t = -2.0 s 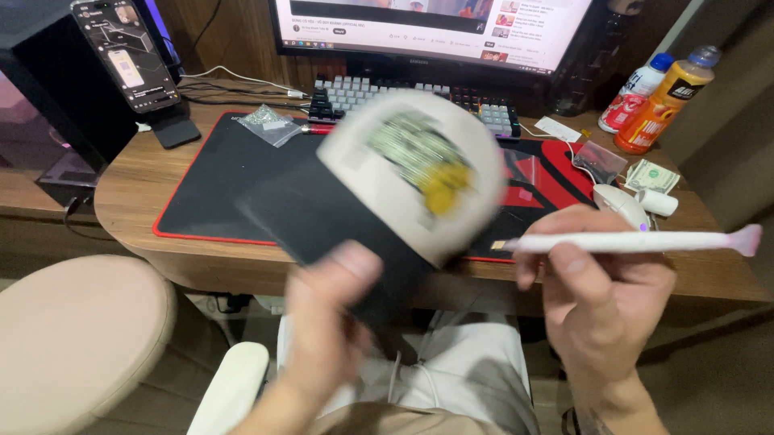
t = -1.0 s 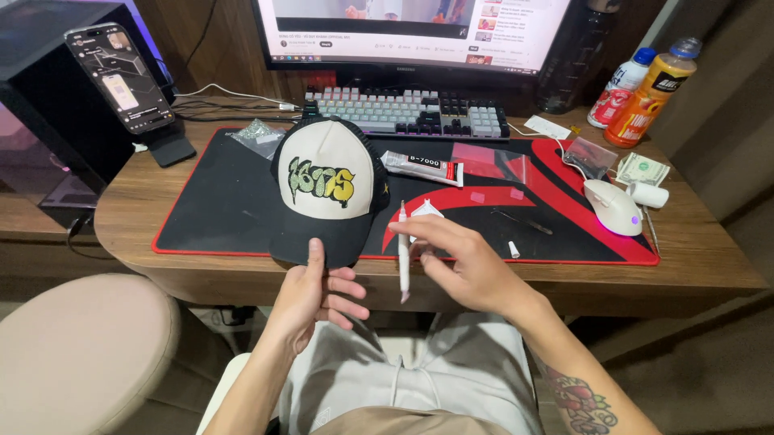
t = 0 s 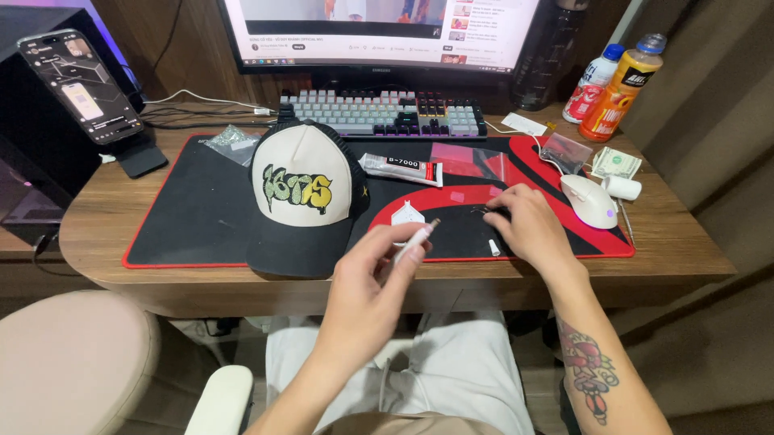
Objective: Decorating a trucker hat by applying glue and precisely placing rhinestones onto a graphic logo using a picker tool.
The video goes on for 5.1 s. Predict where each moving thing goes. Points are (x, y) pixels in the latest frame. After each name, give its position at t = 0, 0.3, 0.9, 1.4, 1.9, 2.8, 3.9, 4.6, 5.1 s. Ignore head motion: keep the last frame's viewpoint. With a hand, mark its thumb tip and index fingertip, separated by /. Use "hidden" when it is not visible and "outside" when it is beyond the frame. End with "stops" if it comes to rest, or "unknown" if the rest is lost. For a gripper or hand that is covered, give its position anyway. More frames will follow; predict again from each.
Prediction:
white rhinestone picker pen with pink ends: (408, 248) (389, 298) hidden hidden hidden hidden hidden hidden (362, 325)
black metal tweezers: (490, 211) (486, 179) (481, 330) (467, 335) (463, 328) (440, 323) (434, 324) (432, 324) (440, 303)
left hand: (417, 247)/(428, 228) (424, 285)/(441, 270) (429, 350)/(429, 330) (436, 352)/(436, 326) (433, 346)/(436, 323) (416, 323)/(408, 300) (413, 327)/(404, 304) (410, 322)/(398, 299) (414, 320)/(400, 293)
right hand: (488, 216)/(490, 207) (487, 201)/(492, 199) (488, 345)/(500, 323) (474, 350)/(485, 328) (469, 342)/(480, 321) (447, 318)/(457, 317) (439, 325)/(448, 317) (442, 335)/(457, 333) (445, 308)/(468, 301)

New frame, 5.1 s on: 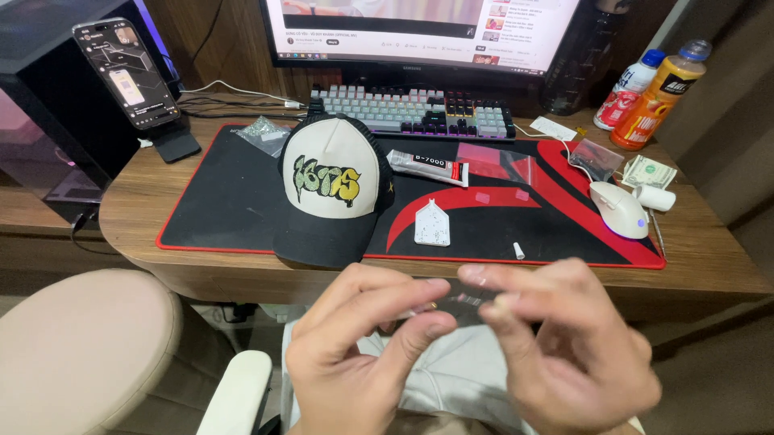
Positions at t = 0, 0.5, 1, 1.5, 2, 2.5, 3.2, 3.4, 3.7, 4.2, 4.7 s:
white rhinestone picker pen with pink ends: (399, 314) (383, 316) (376, 303) (368, 303) (355, 326) (370, 358) (369, 345) (369, 317) hidden hidden hidden
black metal tweezers: (481, 297) (475, 295) (508, 268) (479, 276) (521, 270) (467, 309) (475, 297) (554, 245) (497, 288) (508, 321) (549, 248)
left hand: (450, 313)/(438, 286) (451, 315)/(437, 282) (430, 288)/(433, 289) (442, 288)/(433, 257) (404, 280)/(406, 269) (435, 311)/(429, 296) (440, 310)/(444, 307) (435, 301)/(437, 292) (426, 313)/(470, 307) (454, 346)/(491, 328) (454, 330)/(484, 312)
right hand: (481, 304)/(506, 298) (471, 305)/(485, 297) (508, 282)/(517, 279) (482, 286)/(488, 283) (517, 280)/(522, 280) (468, 316)/(477, 312) (480, 298)/(487, 296) (542, 256)/(552, 261) (499, 292)/(508, 288) (502, 330)/(519, 319) (563, 257)/(567, 263)

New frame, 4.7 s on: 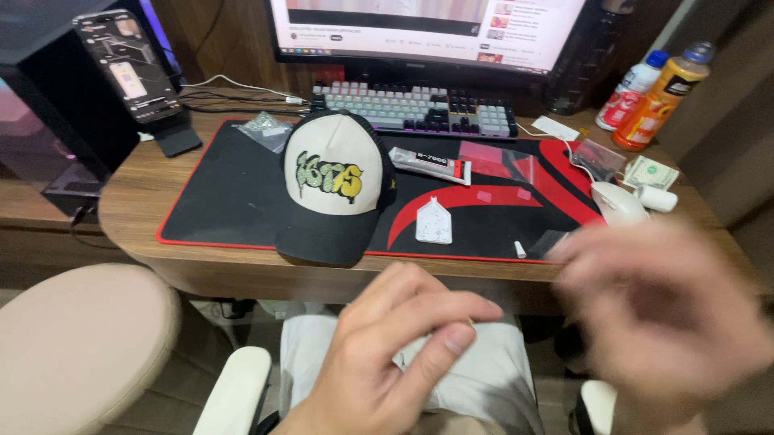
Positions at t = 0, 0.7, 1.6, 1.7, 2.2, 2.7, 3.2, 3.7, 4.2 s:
white rhinestone picker pen with pink ends: hidden (425, 295) (683, 162) (687, 154) (729, 166) (757, 268) (745, 347) (749, 336) (743, 308)
black metal tweezers: (556, 247) (560, 213) (580, 229) stops
small pink wax square: (485, 196) (485, 196) (521, 188) (526, 187) (551, 182) (547, 269) (532, 271) (519, 273) (506, 274)
left hand: (462, 327)/(492, 309) (440, 237)/(460, 251) (471, 188)/(492, 173) (469, 193)/(483, 187) (556, 189)/(550, 181) (593, 271)/(590, 255) (547, 268)/(551, 280) (531, 270)/(530, 288) (517, 287)/(542, 263)
right hand: (571, 256)/(575, 262) (530, 220)/(532, 213) (661, 177)/(691, 130) (681, 171)/(698, 125) (721, 163)/(676, 164) (701, 271)/(670, 245) (658, 331)/(661, 303) (662, 329)/(660, 303) (682, 312)/(667, 270)

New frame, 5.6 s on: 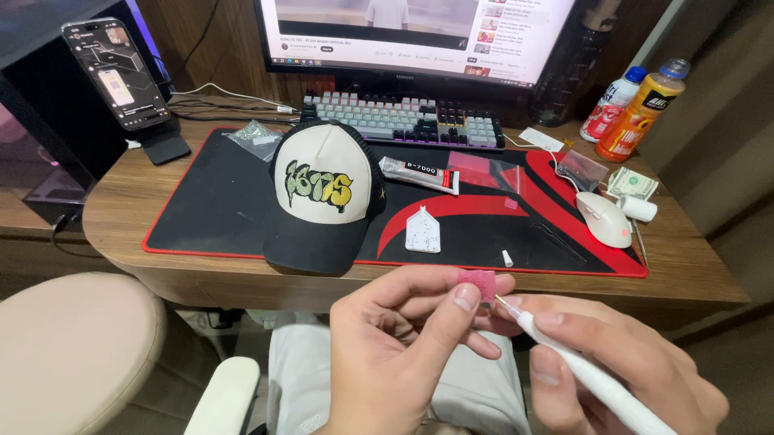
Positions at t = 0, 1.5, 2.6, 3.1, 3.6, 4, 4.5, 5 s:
white rhinestone picker pen with pink ends: (595, 378) (588, 367) (577, 366) (579, 365) (585, 264) (538, 247) (600, 291) (577, 333)
small pink wax square: (476, 284) (464, 272) (458, 267) (457, 266) (459, 262) stops
left hand: (476, 293)/(484, 289) (465, 280)/(481, 272) (456, 281)/(474, 265) (455, 281)/(471, 262) (458, 271)/(478, 260) (454, 272)/(479, 249) (452, 270)/(475, 253) (456, 275)/(471, 249)
right hand: (542, 335)/(538, 308) (514, 309)/(508, 287) (502, 302)/(502, 282) (500, 300)/(500, 279) (522, 262)/(508, 251) (517, 248)/(490, 249) (527, 274)/(514, 257) (501, 290)/(496, 272)

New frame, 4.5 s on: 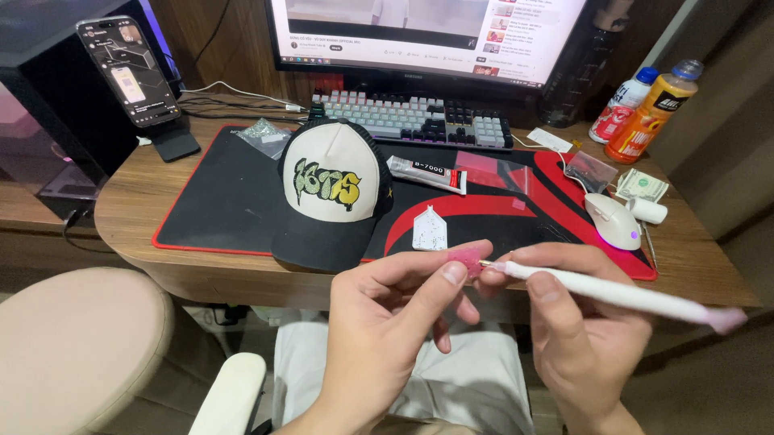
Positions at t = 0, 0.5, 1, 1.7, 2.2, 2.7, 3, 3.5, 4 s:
white rhinestone picker pen with pink ends: (611, 292) (587, 334) (589, 345) (574, 347) (570, 346) (555, 348) (547, 351) (568, 336) (584, 321)
left hand: (461, 268)/(484, 252) (465, 274)/(480, 248) (464, 276)/(477, 251) (453, 272)/(466, 265) (449, 276)/(459, 269) (446, 275)/(456, 265) (446, 274)/(456, 265) (450, 277)/(459, 266) (454, 280)/(464, 267)
right hand: (536, 274)/(523, 256) (510, 290)/(505, 272) (510, 291)/(506, 273) (488, 299)/(498, 280) (485, 294)/(492, 277) (480, 296)/(487, 278) (476, 297)/(485, 280) (479, 292)/(490, 274) (483, 287)/(492, 271)

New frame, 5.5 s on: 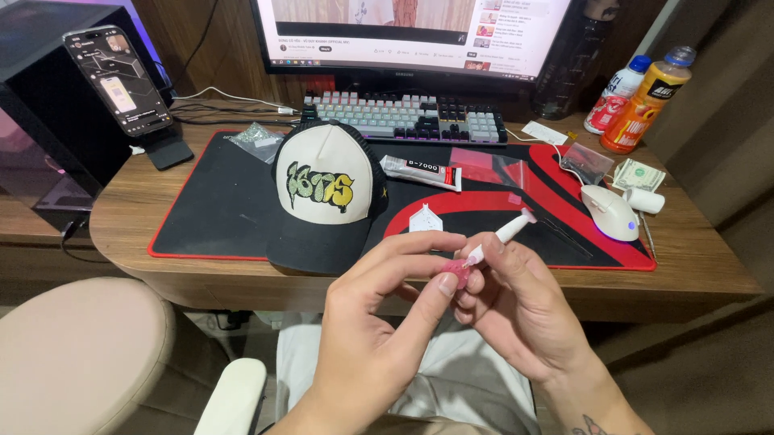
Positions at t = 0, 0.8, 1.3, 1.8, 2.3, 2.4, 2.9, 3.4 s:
white rhinestone picker pen with pink ends: (499, 238) (561, 277) (567, 285) (728, 205) (770, 192) (769, 190) (631, 184) (594, 193)
small pink wax square: (455, 272) (467, 318) (476, 336) (488, 229) (509, 220) stops
left hand: (451, 278)/(462, 279) (464, 322)/(482, 318) (474, 337)/(487, 328) (490, 241)/(498, 233) (506, 210)/(495, 205) (501, 207)/(490, 199) (322, 287)/(313, 283) (277, 230)/(297, 209)
right hand: (490, 240)/(469, 264) (543, 275)/(516, 255) (547, 292)/(528, 257) (710, 191)/(702, 164) (753, 162)/(752, 139) (744, 156)/(744, 137) (603, 161)/(586, 165) (546, 182)/(546, 170)

